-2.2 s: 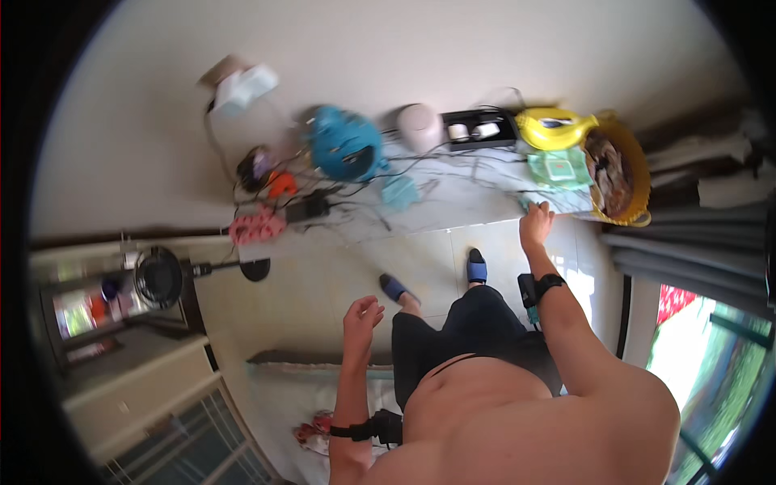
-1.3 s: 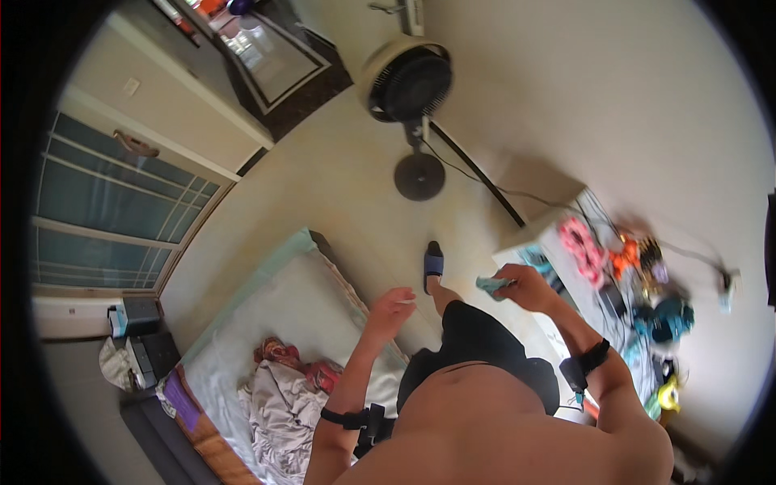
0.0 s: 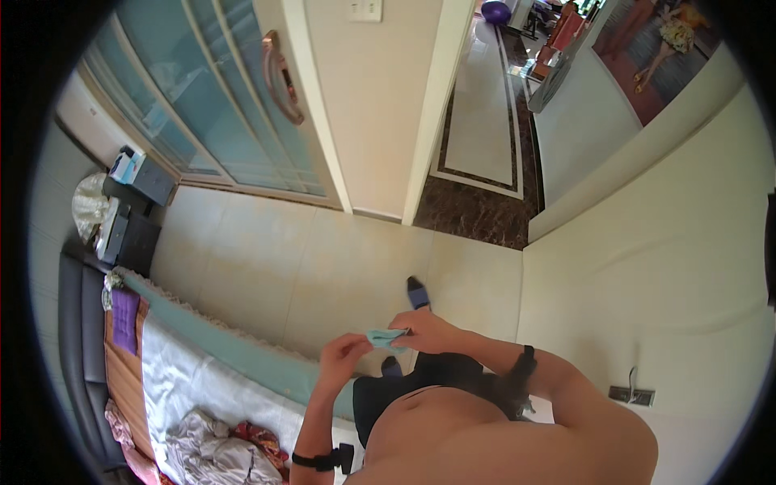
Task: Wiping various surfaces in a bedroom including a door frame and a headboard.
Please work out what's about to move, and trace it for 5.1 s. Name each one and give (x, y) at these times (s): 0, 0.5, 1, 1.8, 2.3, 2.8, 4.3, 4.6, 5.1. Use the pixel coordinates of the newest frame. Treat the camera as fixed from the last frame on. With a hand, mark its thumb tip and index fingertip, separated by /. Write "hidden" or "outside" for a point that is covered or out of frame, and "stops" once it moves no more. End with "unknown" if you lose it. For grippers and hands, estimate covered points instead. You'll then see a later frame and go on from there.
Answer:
light blue cleaning cloth: (386, 338) (593, 93) (400, 130) (313, 96) (302, 25) (294, 46) (308, 92) (307, 73) outside
left hand: (367, 344)/(366, 345) (318, 272)/(321, 291) (302, 298)/(311, 307) (266, 282)/(269, 285) (242, 255)/(246, 257) (231, 260)/(233, 262) (233, 281)/(237, 283) (233, 287)/(236, 288) (228, 282)/(231, 284)
right hand: (395, 340)/(392, 330) (581, 111)/(583, 117) (404, 132)/(403, 125) (320, 97)/(318, 92) (318, 23)/(301, 20) (299, 47)/(301, 42) (311, 83)/(310, 78) (311, 74)/(310, 68) outside

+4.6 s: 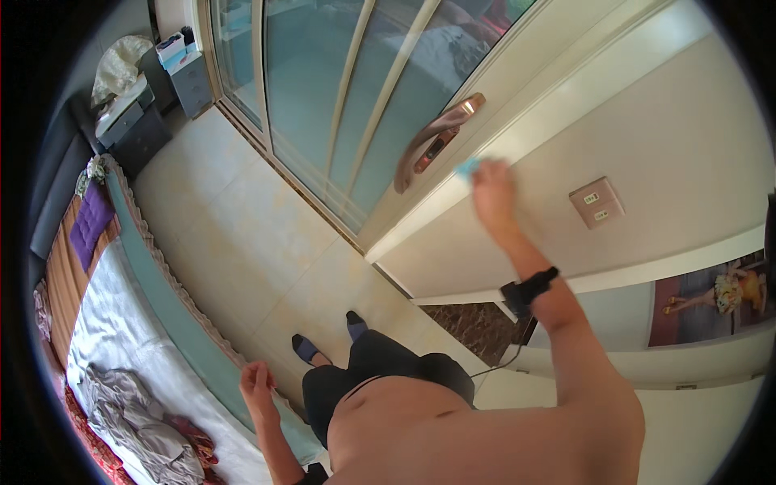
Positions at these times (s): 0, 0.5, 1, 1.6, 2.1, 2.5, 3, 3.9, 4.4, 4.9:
light blue cleaning cloth: (468, 171) (589, 67) (493, 140) (405, 230) (417, 206) (425, 210) (411, 225) (387, 239) (402, 236) (374, 254)
left hand: (260, 362)/(263, 364) (254, 350)/(257, 354) (254, 362)/(259, 366) (284, 432)/(288, 433) (318, 428)/(323, 428) (331, 439)/(336, 440) (350, 436)/(353, 435) (371, 418)/(375, 416) (370, 422)/(375, 421) (377, 445)/(382, 444)
right hand: (470, 176)/(475, 169) (602, 86)/(599, 62) (503, 146)/(508, 143) (412, 237)/(411, 234) (425, 209)/(426, 208) (431, 207)/(429, 207) (410, 221)/(410, 223) (391, 238)/(393, 237) (405, 233)/(406, 232) (378, 252)/(378, 250)

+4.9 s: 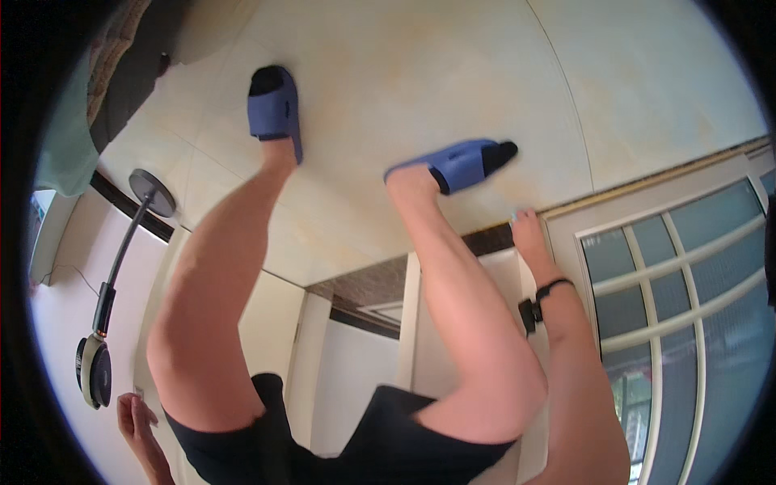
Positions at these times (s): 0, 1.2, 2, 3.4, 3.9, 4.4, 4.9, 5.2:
light blue cleaning cloth: (517, 216) (516, 240) (507, 227) (509, 239) (515, 319) outside hidden hidden
left hand: (133, 393)/(139, 397) (166, 409)/(174, 412) (164, 395)/(171, 397) (181, 379)/(187, 381) (142, 386)/(147, 387) unknown
right hand: (518, 229)/(521, 230) (515, 248)/(516, 247) (510, 232)/(510, 230) (512, 243)/(511, 240) (523, 323)/(515, 320) outside unknown

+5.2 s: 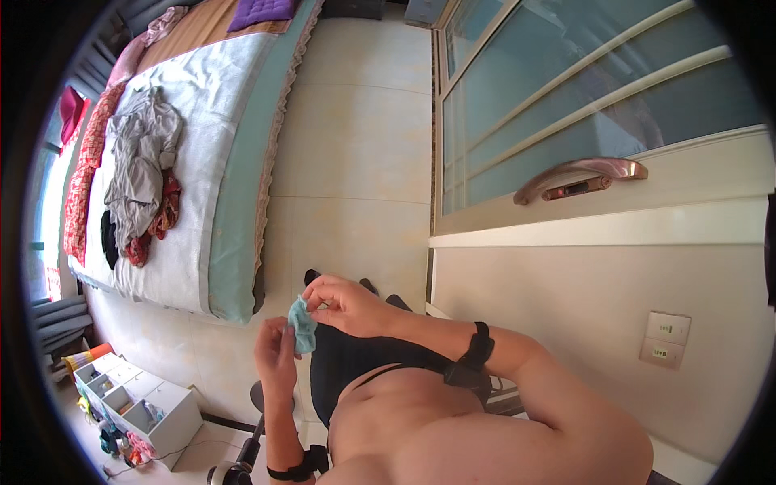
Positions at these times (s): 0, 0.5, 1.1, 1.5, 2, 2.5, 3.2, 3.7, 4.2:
light blue cleaning cloth: (301, 325) (283, 370) (214, 432) (171, 430) (113, 418) (79, 392) hidden hidden (59, 353)
left hand: (291, 325)/(291, 325) (275, 370)/(267, 372) (214, 438)/(210, 434) (166, 440)/(167, 437) (110, 419)/(113, 419) (83, 402)/(84, 399) unknown
right hand: (315, 313)/(314, 310) (283, 376)/(279, 364) (208, 429)/(207, 420) (169, 415)/(167, 410) (112, 418)/(113, 417) (74, 387)/(77, 385) (61, 367)/(61, 363) unknown

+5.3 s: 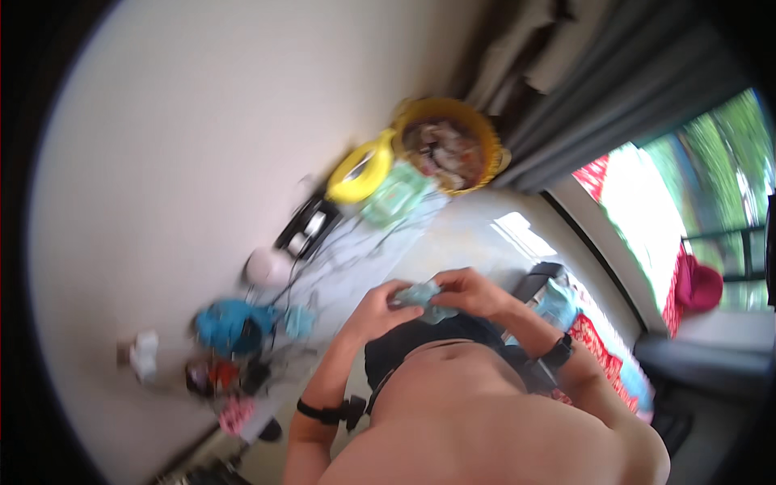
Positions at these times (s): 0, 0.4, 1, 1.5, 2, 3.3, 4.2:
light blue cleaning cloth: (421, 298) (512, 275) (607, 215) (651, 199) (679, 236) (687, 400) (678, 434)
left hand: (420, 306)/(415, 288) (514, 274)/(510, 265) (608, 208)/(605, 208) (649, 197)/(648, 195) (679, 233)/(679, 231) (706, 364)/(705, 368) (696, 406)/(694, 407)
right hand: (436, 300)/(428, 293) (519, 283)/(515, 282) (611, 229)/(618, 209) (655, 206)/(656, 200) (677, 244)/(680, 239) (687, 400)/(686, 401) (678, 433)/(677, 435)

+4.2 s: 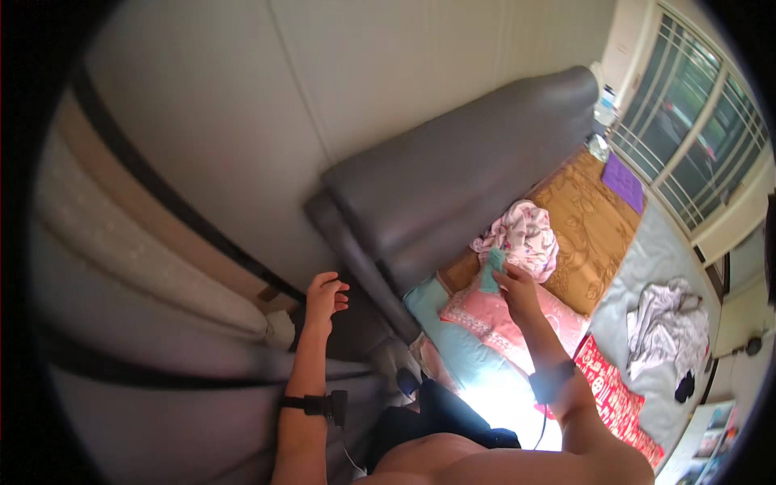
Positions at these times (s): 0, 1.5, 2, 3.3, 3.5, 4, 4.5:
light blue cleaning cloth: (492, 269) (707, 379) hidden (516, 102) (458, 126) (472, 119) (495, 102)
left hand: (336, 280)/(337, 273) (340, 179)/(341, 167) (368, 141)/(373, 143) (370, 200)/(365, 169) (372, 198)/(365, 165) (365, 183)/(349, 155) (369, 181)/(350, 154)
right hand: (497, 272)/(495, 264) (706, 382)/(710, 374) unknown

